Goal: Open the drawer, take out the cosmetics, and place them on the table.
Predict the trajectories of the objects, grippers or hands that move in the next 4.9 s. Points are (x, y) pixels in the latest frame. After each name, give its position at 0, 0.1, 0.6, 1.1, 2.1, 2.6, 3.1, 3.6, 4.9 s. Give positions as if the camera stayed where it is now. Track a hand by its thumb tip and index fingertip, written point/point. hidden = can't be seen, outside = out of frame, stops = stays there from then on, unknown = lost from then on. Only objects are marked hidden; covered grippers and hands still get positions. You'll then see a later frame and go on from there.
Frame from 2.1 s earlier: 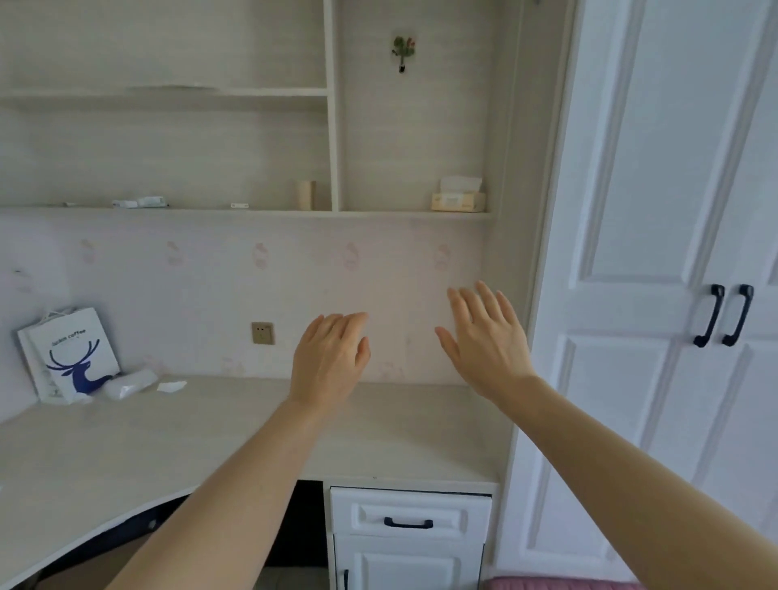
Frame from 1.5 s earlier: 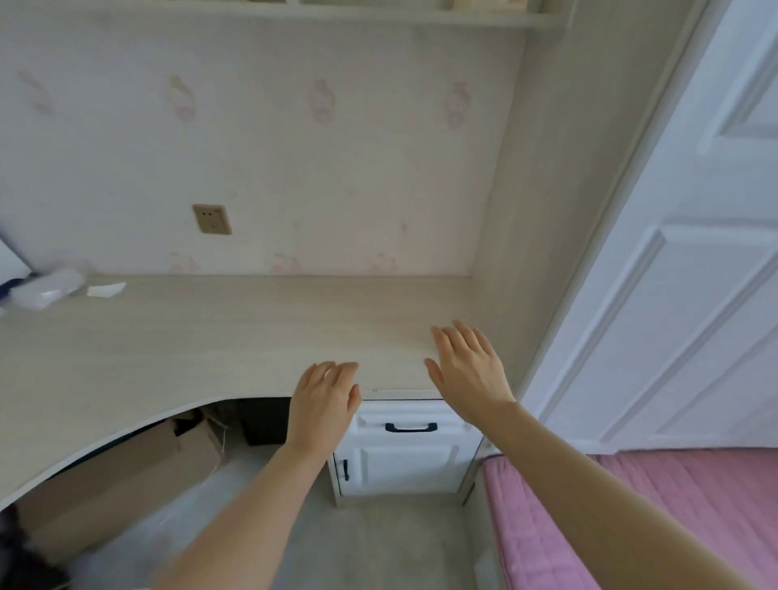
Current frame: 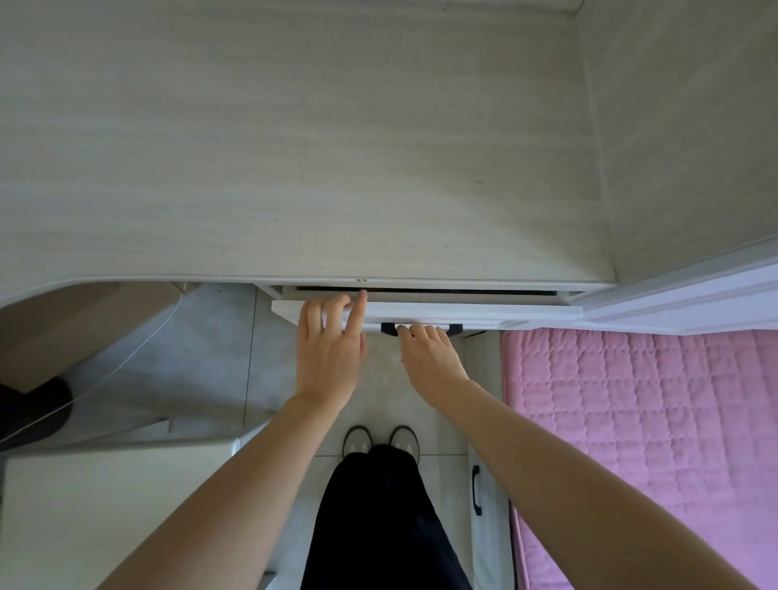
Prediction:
white drawer with black handle: (423, 309) (423, 314) (427, 326) (428, 345) (419, 365) (418, 372) (418, 383) stops
round silver compact with ring: hidden hidden (379, 371) (379, 371) (379, 371) (379, 371) (379, 371) (374, 354) (356, 374)
pink compact with blue pattern: hidden hidden hidden (410, 304) (410, 304) (410, 304) (410, 304) (412, 309) (421, 340)
left hand: (354, 328)/(356, 294) (356, 328)/(355, 303) (361, 351)/(359, 325) (360, 399)/(360, 370) (356, 469)/(358, 435) (360, 488)/(359, 455) (363, 389)/(359, 400) (379, 370)/(358, 339) (364, 370)/(350, 359)
right hand: (420, 383)/(411, 346) (423, 377)/(411, 343) (430, 388)/(409, 361) (431, 433)/(408, 393) (495, 490)/(474, 442) (504, 507)/(490, 464) (461, 394)/(458, 384) (410, 317)/(432, 297) (424, 328)/(428, 305)

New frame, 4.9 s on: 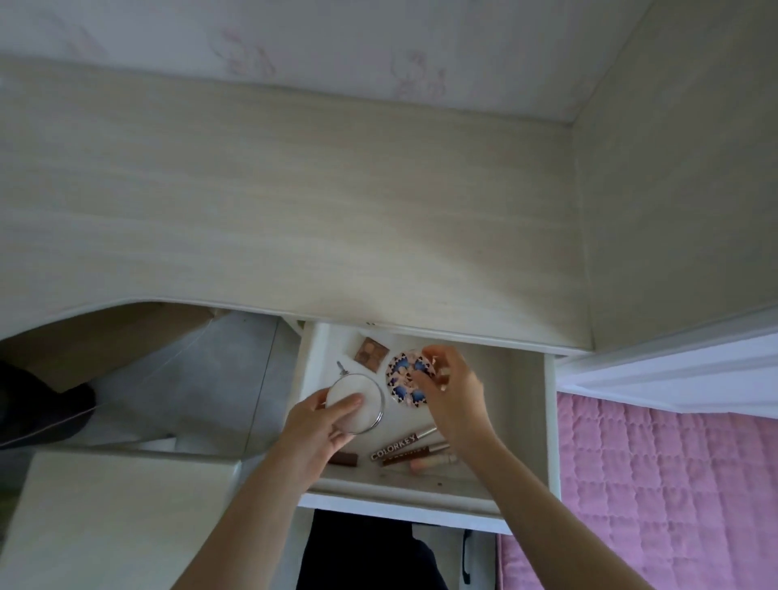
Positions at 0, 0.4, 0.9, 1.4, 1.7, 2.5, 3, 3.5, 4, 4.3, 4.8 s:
round silver compact with ring: (355, 403) (311, 268) (301, 180) (312, 193) (316, 197) (337, 183) stops
pink compact with blue pattern: (411, 380) (385, 279) (356, 203) (373, 215) (373, 215) (381, 194) stops
left hand: (362, 401)/(352, 392) (328, 288)/(322, 283) (315, 200)/(304, 191) (327, 203)/(319, 201) (328, 217)/(311, 191) (347, 208)/(340, 178) (336, 218)/(334, 189) (348, 331)/(351, 310) (366, 367)/(364, 351) (372, 358)/(358, 345) (389, 363)/(368, 353)
right hand: (418, 371)/(423, 352) (397, 275)/(402, 256) (364, 195)/(371, 185) (383, 208)/(387, 195) (378, 209)/(390, 192) (372, 208)/(382, 173) (385, 221)/(395, 187) (418, 334)/(421, 301) (438, 407)/(444, 383) (437, 387)/(459, 369) (426, 395)/(441, 373)

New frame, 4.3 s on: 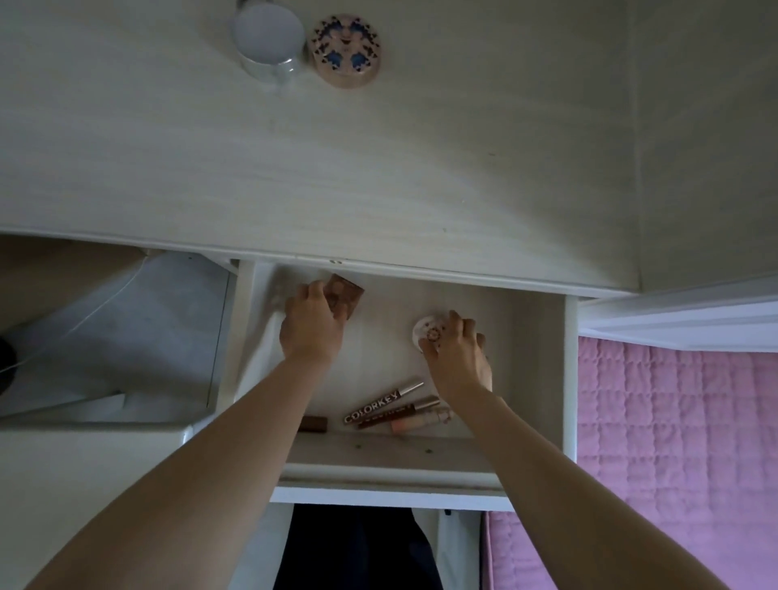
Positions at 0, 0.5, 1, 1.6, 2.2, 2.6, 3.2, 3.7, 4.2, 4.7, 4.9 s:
square brown eyeshadow palette: (342, 296) (350, 301) (343, 347) (282, 246) (252, 147) (254, 155) (266, 162) (274, 118) (277, 109) (269, 110) (269, 110)
small white ornate jar: (430, 335) (418, 336) (415, 369) (392, 255) (332, 157) (331, 159) (331, 161) (334, 124) (337, 106) stops
left hand: (341, 304)/(323, 288) (363, 309)/(336, 297) (351, 354)/(339, 332) (298, 261)/(270, 224) (259, 150)/(240, 135) (259, 163)/(239, 151) (278, 185)/(270, 140) (281, 132)/(284, 110) (287, 152)/(285, 99) (317, 306)/(326, 266) (325, 387)/(340, 352)
right hand: (426, 338)/(452, 314) (412, 348)/(430, 320) (403, 374)/(419, 342) (368, 257)/(407, 215) (301, 154)/(340, 125) (313, 159)/(340, 133) (312, 198)/(322, 121) (333, 158)/(331, 93) (334, 149)/(341, 75) (393, 283)/(389, 229) (405, 373)/(398, 330)

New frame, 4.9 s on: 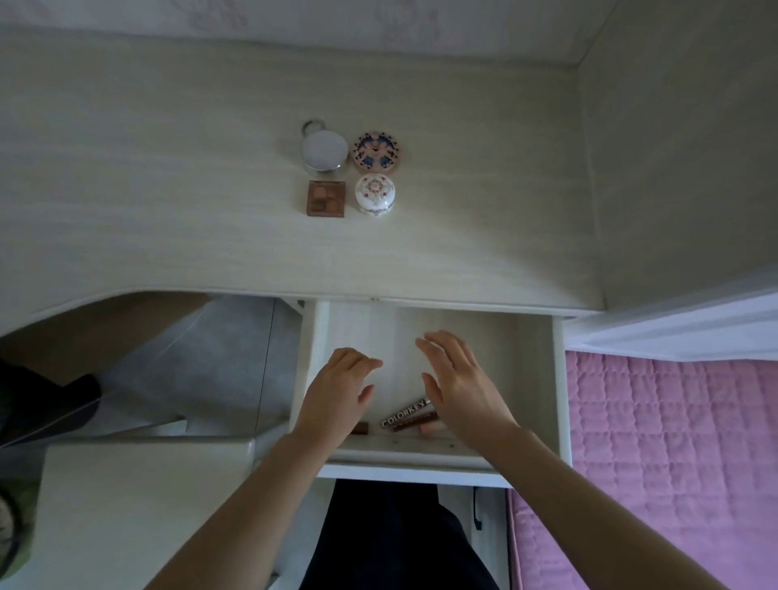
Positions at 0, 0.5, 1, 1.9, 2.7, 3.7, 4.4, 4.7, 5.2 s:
short brown lipstick: (359, 428) (359, 428) (356, 429) (401, 388) (411, 398) (417, 365) (433, 194) (429, 184) (429, 179)
Colorkey tube with silver cap: (407, 412) (407, 412) (407, 412) (407, 412) (418, 396) (433, 362) (444, 196) (435, 182) (438, 184)
slim brown cosmetic tube: (417, 421) (417, 421) (417, 421) (417, 421) (428, 424) (487, 368) (462, 194) (461, 185) (456, 186)
pink lip gloss tube: (433, 428) (433, 428) (438, 429) (438, 415) (438, 414) (500, 363) (471, 187) (469, 180) (463, 181)
left hand: (369, 390)/(379, 363) (346, 420)/(359, 412) (347, 422)/(349, 423) (409, 402)/(402, 392) (422, 409)/(408, 399) (431, 371)/(436, 373) (442, 199)/(442, 203) (434, 188)/(427, 193) (433, 185)/(427, 186)
right hand: (428, 375)/(421, 345) (455, 421)/(445, 410) (428, 428)/(444, 415) (442, 419)/(433, 410) (453, 415)/(446, 404) (486, 376)/(480, 376) (459, 201)/(454, 202) (457, 181)/(459, 194) (448, 180)/(456, 196)

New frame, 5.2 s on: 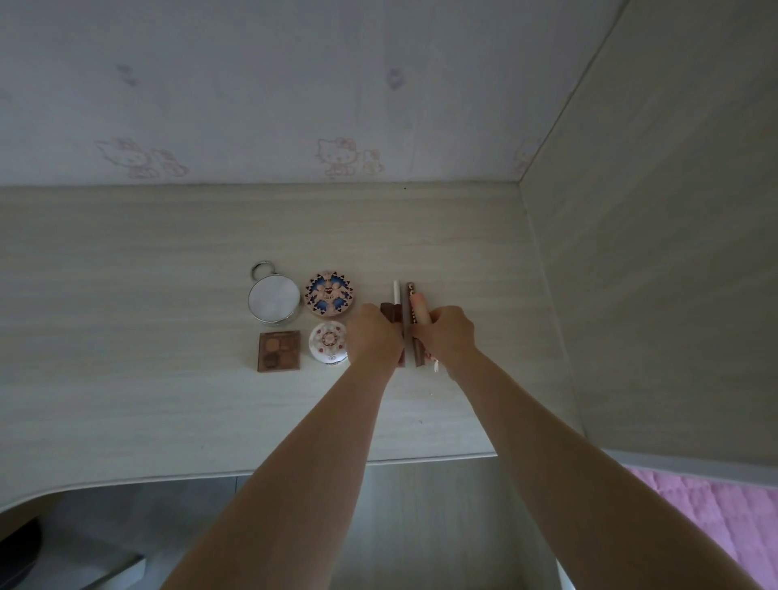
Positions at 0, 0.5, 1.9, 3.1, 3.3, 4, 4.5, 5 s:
white drawer with black handle: (419, 533) (419, 533) (419, 533) (409, 529) (410, 531) (408, 500) (408, 485) (409, 491)
left hand: (392, 322)/(386, 322) (390, 316)/(386, 314) (385, 404)/(383, 383) outside outside outside/(343, 552) (351, 543)/(346, 515) (269, 548)/(264, 546)
right hand: (407, 317)/(417, 335) (421, 305)/(427, 332) (462, 428)/(455, 400) outside outside (475, 571)/(433, 524) (475, 540)/(442, 500) (508, 518)/(499, 531)

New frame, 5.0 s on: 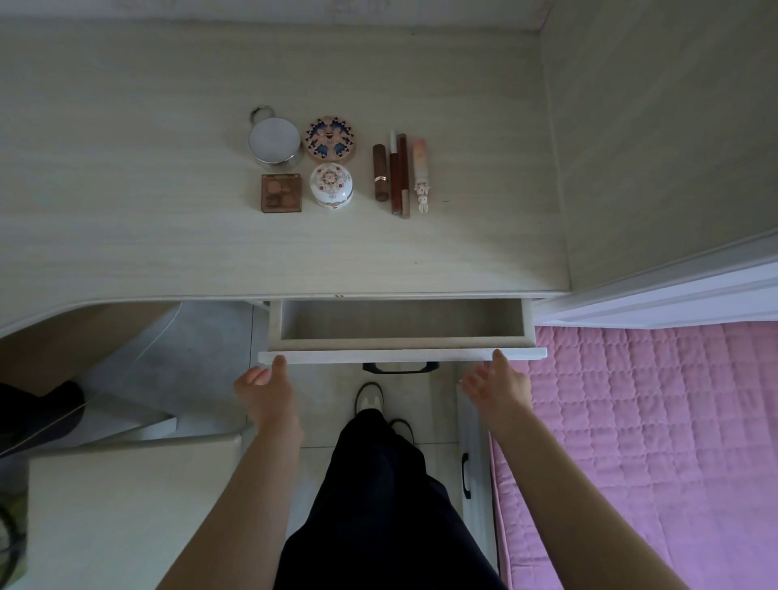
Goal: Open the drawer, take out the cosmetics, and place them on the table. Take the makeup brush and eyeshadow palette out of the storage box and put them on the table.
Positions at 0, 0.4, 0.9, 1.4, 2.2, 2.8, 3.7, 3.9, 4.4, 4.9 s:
white drawer with black handle: (402, 337) (402, 338) (404, 329) (402, 313) (401, 309) (417, 317) (417, 317) (417, 317) (417, 317) hidden
left hand: (278, 363)/(274, 365) (306, 340)/(295, 344) (308, 326)/(301, 330) (306, 312)/(298, 313) (307, 305)/(301, 300) (398, 351)/(403, 340) (477, 504)/(499, 492) (493, 588)/(534, 582) outside outside
right hand: (489, 353)/(480, 364) (484, 346)/(489, 344) (488, 332)/(495, 325) (495, 318)/(488, 316) (500, 314)/(490, 302) (496, 367)/(494, 348) (524, 582)/(552, 569) outside outside outside

